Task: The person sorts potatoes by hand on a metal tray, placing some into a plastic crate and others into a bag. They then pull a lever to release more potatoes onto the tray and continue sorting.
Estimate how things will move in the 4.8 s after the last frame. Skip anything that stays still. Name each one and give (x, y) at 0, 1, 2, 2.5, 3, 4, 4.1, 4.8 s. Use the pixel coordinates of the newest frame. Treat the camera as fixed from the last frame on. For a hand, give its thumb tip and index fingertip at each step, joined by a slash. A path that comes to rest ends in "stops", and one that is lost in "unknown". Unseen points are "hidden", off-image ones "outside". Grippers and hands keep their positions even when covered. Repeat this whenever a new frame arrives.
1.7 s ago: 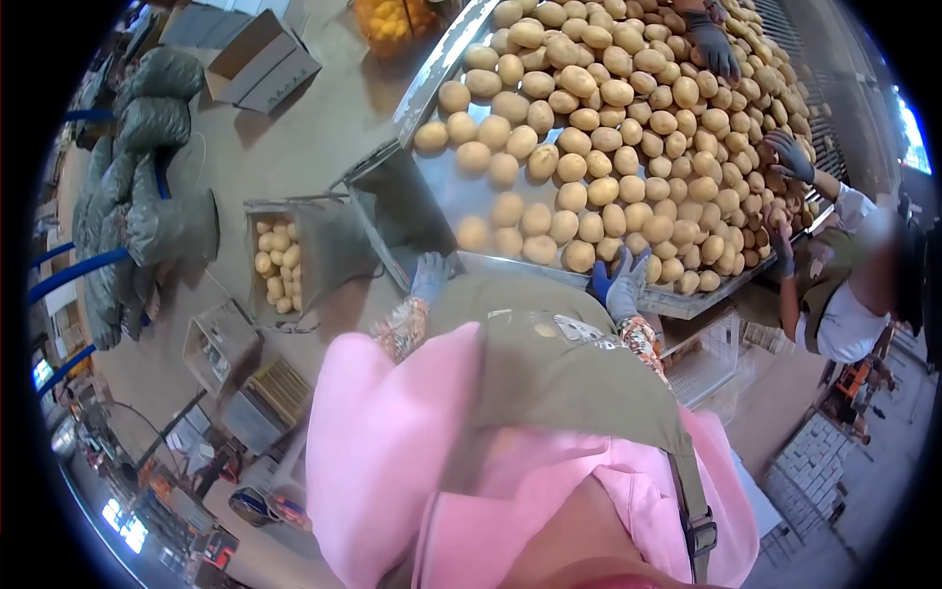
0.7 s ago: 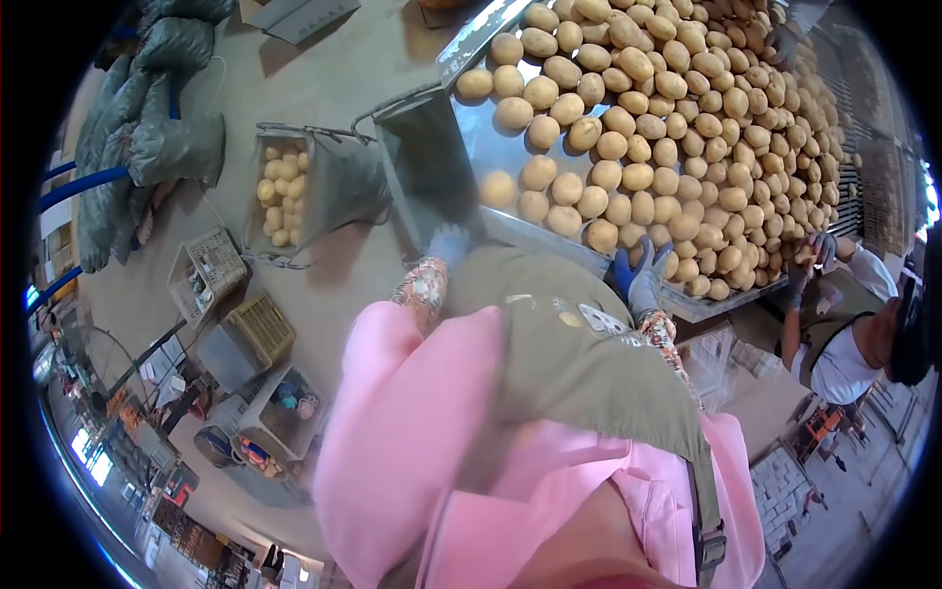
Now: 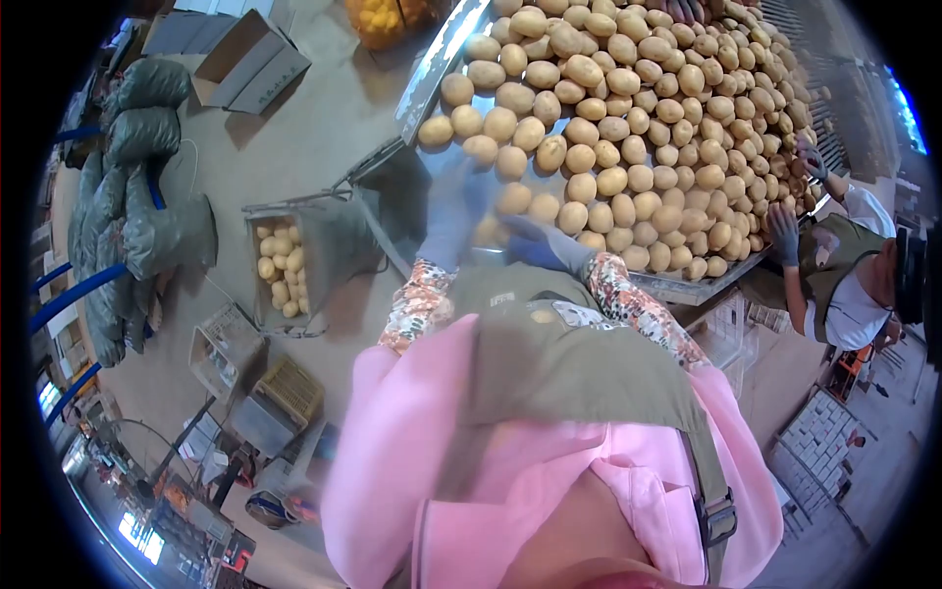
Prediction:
green woven sack: (395, 203) (395, 203) (395, 203) (421, 216) (403, 226) (399, 239) (400, 237) (409, 228)
metal wire bag clamp lever: (368, 162) (368, 162) (368, 162) (368, 162) (368, 162) (352, 176) stops
left hand: (479, 189)/(471, 164) (499, 204)/(490, 166) (392, 208)/(339, 217) (415, 185)/(368, 184) (398, 196)/(369, 194) (443, 214)/(425, 199) (448, 208)/(424, 195) (387, 214)/(381, 215)
right hand: (516, 243)/(507, 224) (595, 228)/(583, 209) (625, 222)/(620, 204) (569, 179)/(554, 162) (350, 162)/(321, 142) (400, 181)/(356, 159) stops

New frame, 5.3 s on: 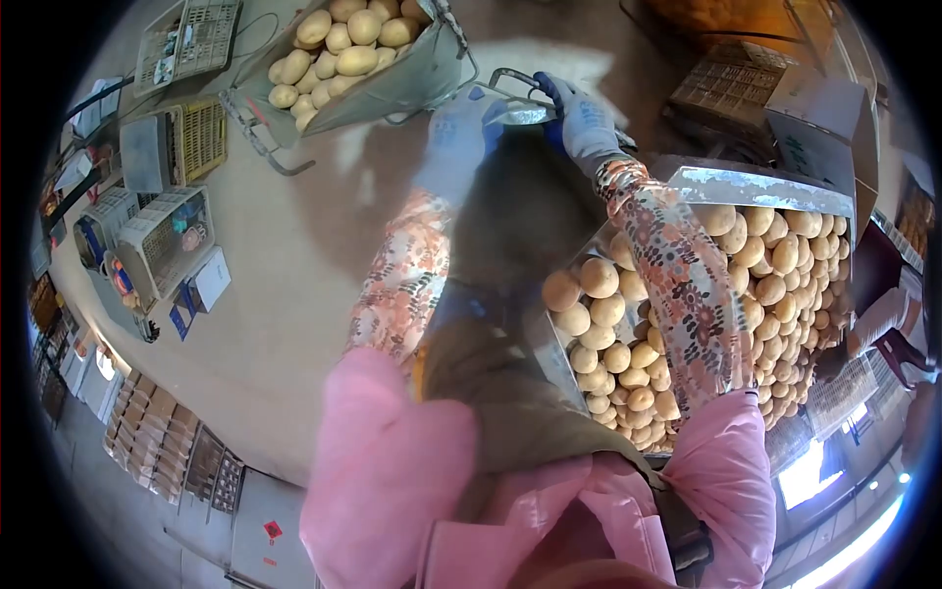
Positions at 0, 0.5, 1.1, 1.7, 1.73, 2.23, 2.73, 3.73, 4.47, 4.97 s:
green woven sack: (518, 199) (531, 198) (529, 196) (541, 204) (540, 206) (516, 213) (506, 181) (520, 212) (525, 210) (556, 221)
metal wire bag clamp lever: (527, 80) (528, 84) (529, 98) (537, 107) (532, 105) (588, 115) stops
left hand: (494, 125)/(497, 108) (503, 94)/(491, 60) (513, 97)/(511, 85) (515, 117)/(521, 65) (518, 118)/(524, 64) (533, 101)/(527, 55) (526, 75)/(515, 43) (486, 306)/(494, 295) (454, 279)/(463, 259) (456, 296)/(464, 273)
right hand: (543, 116)/(540, 73) (539, 108)/(531, 91) (530, 115)/(527, 112) (533, 127)/(524, 121) (533, 128)/(524, 123) (600, 215)/(618, 170) (631, 408)/(644, 398) (550, 316)/(561, 308) (494, 280)/(497, 270) (507, 362)/(503, 343)

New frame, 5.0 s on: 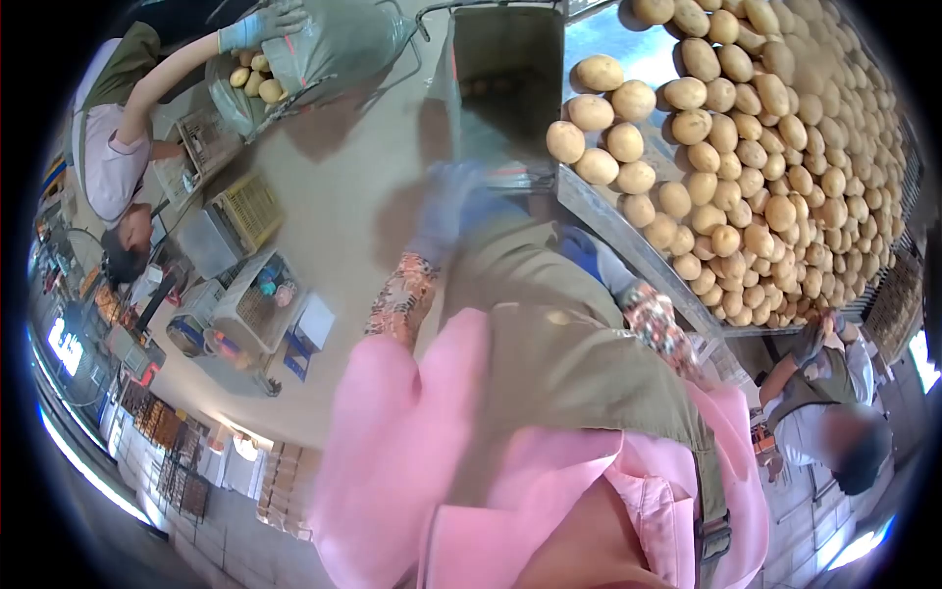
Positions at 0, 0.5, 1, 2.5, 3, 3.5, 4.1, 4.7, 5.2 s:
round yellow potato: hidden hidden hidden hidden hidden hidden hidden (705, 189) (748, 210)
left hand: (482, 196)/(479, 171) (660, 140)/(665, 107) (689, 141)/(696, 103) (689, 150)/(698, 107) (645, 114)/(657, 63) (755, 120)/(755, 91) (612, 123)/(626, 100) (706, 165)/(703, 135) (753, 257)/(770, 192)
right hand: (566, 246)/(559, 233) (630, 217)/(646, 194) (679, 223)/(687, 190) (624, 202)/(614, 185) (651, 226)/(648, 208) (761, 187)/(780, 166) (692, 244)/(704, 227) (699, 244)/(708, 228) (746, 225)/(733, 190)

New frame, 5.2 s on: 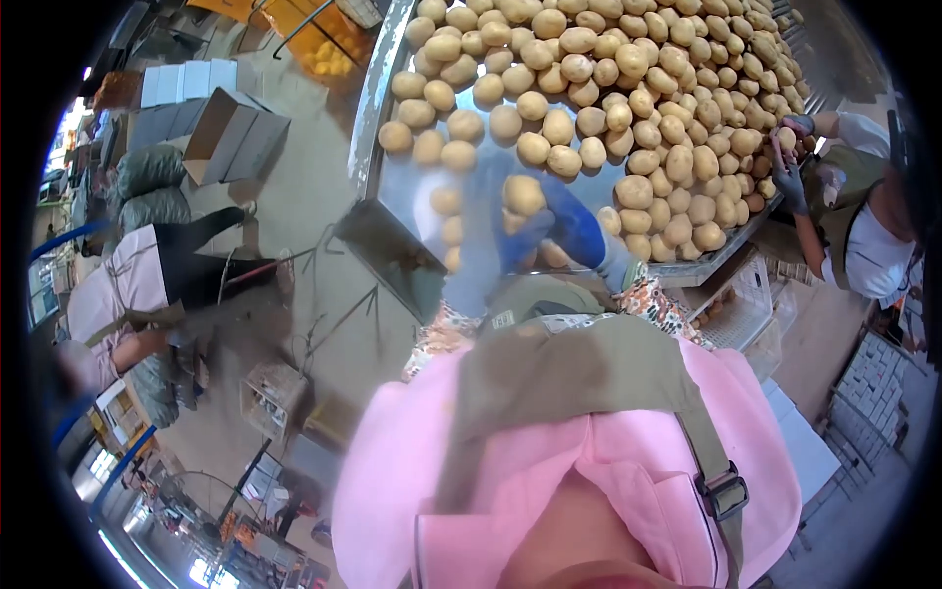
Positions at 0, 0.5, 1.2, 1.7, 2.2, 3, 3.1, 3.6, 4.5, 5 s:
left hand: (552, 220)/(511, 168) (563, 233)/(526, 171) (488, 238)/(468, 199) (449, 178)/(423, 153) (485, 240)/(456, 203) (505, 204)/(499, 174) (506, 213)/(507, 182) (471, 179)/(454, 146) (446, 215)/(442, 201) (475, 195)/(466, 190)
right hand: (542, 201)/(518, 190) (565, 223)/(556, 175) (620, 227)/(609, 211) (498, 238)/(481, 227) (595, 118)/(595, 103) (523, 267)/(513, 248) (506, 268)/(492, 251) (559, 251)/(549, 231) (577, 247)/(570, 234) (546, 103)/(534, 103)

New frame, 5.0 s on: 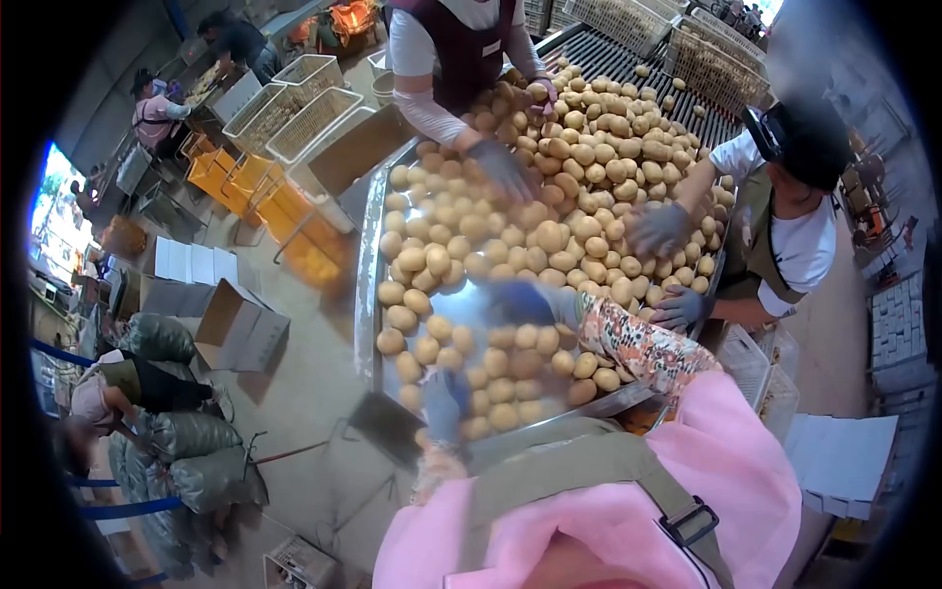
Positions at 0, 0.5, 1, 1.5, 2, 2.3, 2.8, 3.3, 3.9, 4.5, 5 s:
oval yellow potato: hidden hidden hidden hidden (529, 377) (535, 382) (534, 388) (515, 372) (520, 341) (531, 361) (550, 378)
left hand: (459, 376)/(452, 374) (439, 383)/(434, 370) (507, 418)/(498, 388) (488, 359)/(466, 334) (524, 394)/(506, 362) (537, 409)/(520, 366) (549, 408)/(521, 366) (515, 358)/(530, 355) (507, 348)/(511, 333) (514, 376)/(508, 353) (559, 385)/(557, 369)
right hand: (492, 291)/(484, 293) (562, 334)/(552, 332) (572, 395)/(571, 381) (529, 379)/(542, 354) (530, 395)/(536, 357) (535, 397)/(543, 358) (535, 412)/(552, 362) (531, 391)/(524, 355) (520, 364)/(519, 322) (529, 386)/(536, 337) (541, 401)/(549, 355)

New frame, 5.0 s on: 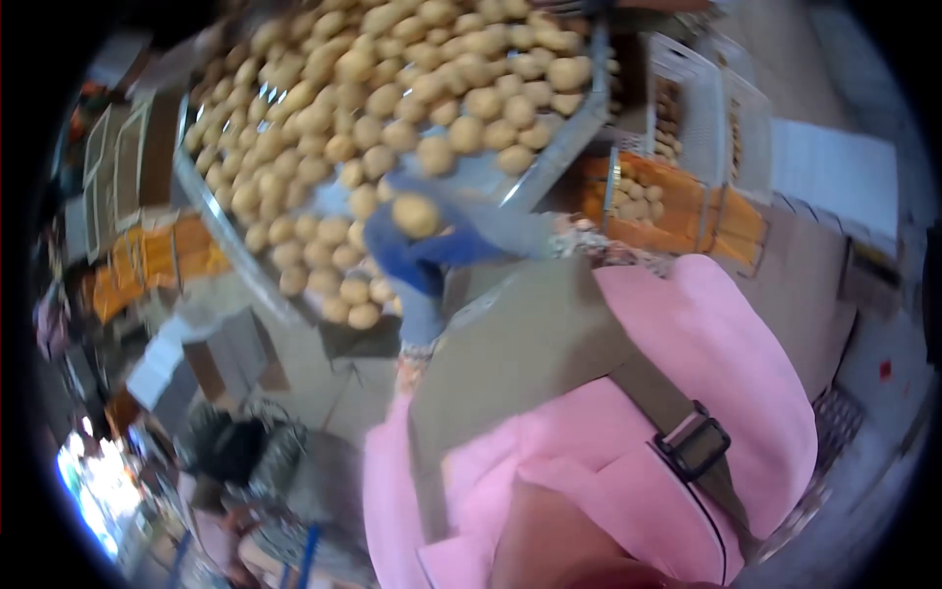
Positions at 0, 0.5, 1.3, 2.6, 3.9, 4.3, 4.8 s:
oval yellow potato: (415, 215) (512, 182) hidden hidden hidden hidden hidden
left hand: (431, 215)/(420, 196) (416, 210)/(397, 184) (391, 263)/(368, 251) (403, 270)/(362, 256) (263, 140)/(232, 153) (329, 196)/(304, 194) (379, 300)/(354, 288)
right hand: (415, 254)/(398, 188) (483, 210)/(497, 156) (492, 200)/(488, 194) (344, 68)/(333, 24) (276, 129)/(275, 143) (344, 157)/(331, 139) (418, 264)/(391, 259)

